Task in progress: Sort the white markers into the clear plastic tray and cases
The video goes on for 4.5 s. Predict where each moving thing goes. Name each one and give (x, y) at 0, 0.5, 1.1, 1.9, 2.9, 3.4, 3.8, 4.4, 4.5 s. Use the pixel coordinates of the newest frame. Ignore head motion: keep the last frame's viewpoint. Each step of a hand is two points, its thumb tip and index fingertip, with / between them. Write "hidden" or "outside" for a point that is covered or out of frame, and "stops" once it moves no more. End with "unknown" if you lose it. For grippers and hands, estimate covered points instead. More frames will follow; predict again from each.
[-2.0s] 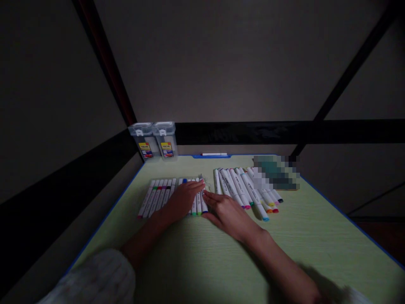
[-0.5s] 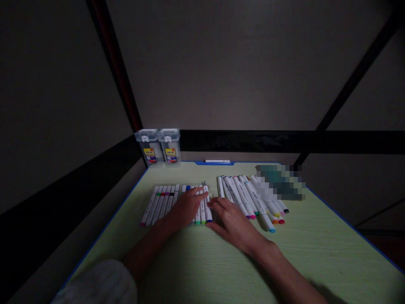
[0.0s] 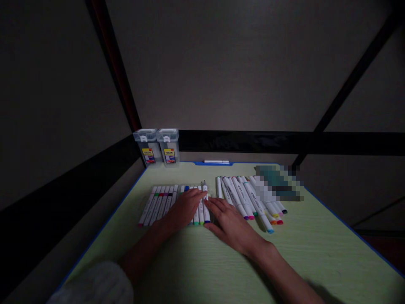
white marker with dark purple end: (206, 204) (206, 203) (206, 203) (202, 198) (204, 215) (220, 183) (244, 181) hidden hidden
left hand: (199, 201)/(209, 193) (199, 201)/(210, 193) (201, 204)/(210, 194) (201, 203)/(210, 189) (207, 213)/(214, 204) (201, 207)/(209, 200) (203, 207)/(211, 207) (188, 197)/(194, 196) (189, 198)/(194, 197)
right hand: (207, 224)/(204, 201) (207, 224)/(203, 202) (207, 224)/(202, 202) (207, 219)/(201, 199) (214, 208)/(209, 205) (228, 195)/(225, 191) (251, 191)/(248, 194) (256, 194)/(257, 201) (256, 194)/(258, 202)

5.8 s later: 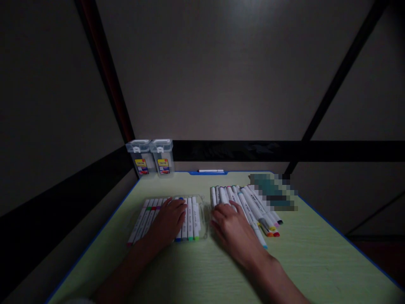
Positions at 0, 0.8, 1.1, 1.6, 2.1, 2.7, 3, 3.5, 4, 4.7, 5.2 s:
white marker with dark red end: (211, 171) (211, 171) (211, 171) (211, 171) (211, 170) (211, 171) (212, 170) (212, 172) (211, 173) (213, 163) (205, 186)
left hand: (183, 212)/(189, 209) (185, 206)/(184, 211) (189, 197)/(187, 202) (199, 180)/(200, 180) (198, 178)/(199, 174) (200, 175)/(201, 172) (200, 173)/(204, 172) (200, 174)/(204, 174) (200, 175)/(204, 175) (200, 171)/(204, 171) (199, 207)/(199, 204)
right hand: (217, 219)/(213, 220) (203, 236)/(203, 242) (203, 237)/(204, 242) (202, 236)/(203, 242) (202, 239)/(204, 241) stops

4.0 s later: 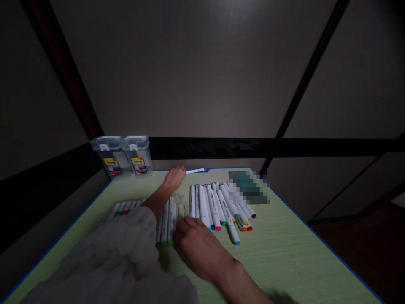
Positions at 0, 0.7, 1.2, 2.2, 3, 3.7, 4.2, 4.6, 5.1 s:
white marker with dark red end: (192, 171) (191, 161) (180, 186) (174, 200) (178, 203) (177, 206) (176, 205) (176, 206) (181, 210)
left hand: (181, 174)/(185, 174) (178, 170)/(182, 170) (173, 209)/(174, 206) (173, 223)/(176, 219) (178, 228)/(186, 221) (178, 230)/(186, 222) (181, 238)/(187, 221) (180, 237)/(185, 223) (182, 246)/(182, 234)
right hand: (176, 243)/(178, 245) (176, 244)/(177, 244) (177, 244)/(177, 244) (179, 230)/(174, 231) (174, 222)/(173, 220) (173, 223)/(173, 220) (172, 226)/(174, 221) (173, 223)/(174, 220) (175, 221)/(178, 215)

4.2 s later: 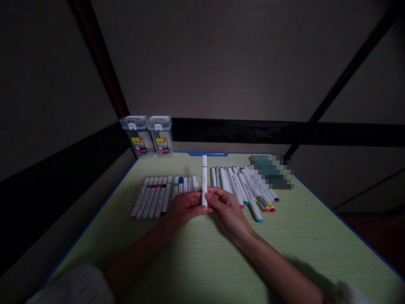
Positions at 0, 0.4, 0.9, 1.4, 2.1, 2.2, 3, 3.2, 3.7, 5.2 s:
white marker with dark red end: (204, 181) (205, 181) (210, 185) (206, 190) (199, 197) (198, 195) (191, 188) (194, 188) (199, 192) (201, 192)
left hand: (209, 209)/(212, 196) (208, 208)/(211, 198) (211, 215)/(210, 206) (200, 194)/(199, 189) (201, 196)/(194, 178) (200, 196)/(192, 176) (193, 189)/(188, 174) (194, 191)/(190, 177) (195, 195)/(194, 183) (195, 202)/(201, 189)
right hand: (204, 197)/(203, 194) (205, 195)/(203, 193) (207, 193)/(207, 190) (204, 197)/(205, 194) (198, 203)/(199, 203) (198, 202)/(199, 202) (194, 220)/(186, 215) (195, 217)/(190, 214) (197, 211)/(192, 206) (200, 211)/(199, 208)

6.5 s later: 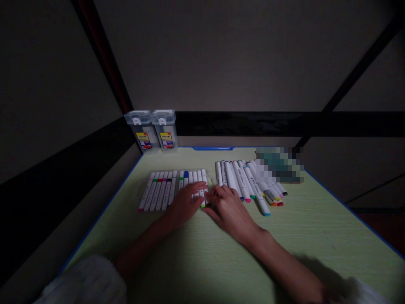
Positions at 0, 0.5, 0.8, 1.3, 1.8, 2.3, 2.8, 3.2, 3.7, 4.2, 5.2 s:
white marker with dark red end: (206, 186) (205, 184) (205, 185) (206, 185) (207, 185) (211, 185) (213, 186) (214, 190) stops
clear plastic tray of markers: (175, 190) (174, 190) (175, 190) (175, 191) (177, 190) (182, 192) (184, 194) stops
left hand: (201, 198)/(208, 185) (201, 213)/(198, 184) (200, 212)/(196, 183) unknown
right hand: (205, 209)/(205, 201) (206, 208)/(205, 198) (206, 209)/(201, 194) (205, 208)/(202, 193) (207, 208)/(203, 190) (215, 208)/(206, 189) (221, 209)/(211, 192) (220, 213)/(211, 196) (190, 219)/(190, 215) (180, 221)/(178, 200) (183, 220)/(177, 205)

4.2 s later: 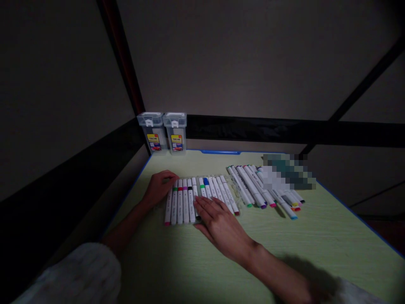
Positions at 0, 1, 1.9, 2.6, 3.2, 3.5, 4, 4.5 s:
left hand: (176, 178)/(179, 181) (174, 177)/(178, 176) (175, 179)/(179, 178) (169, 181)/(172, 183) (170, 179)/(171, 187) (169, 180)/(171, 184) stops

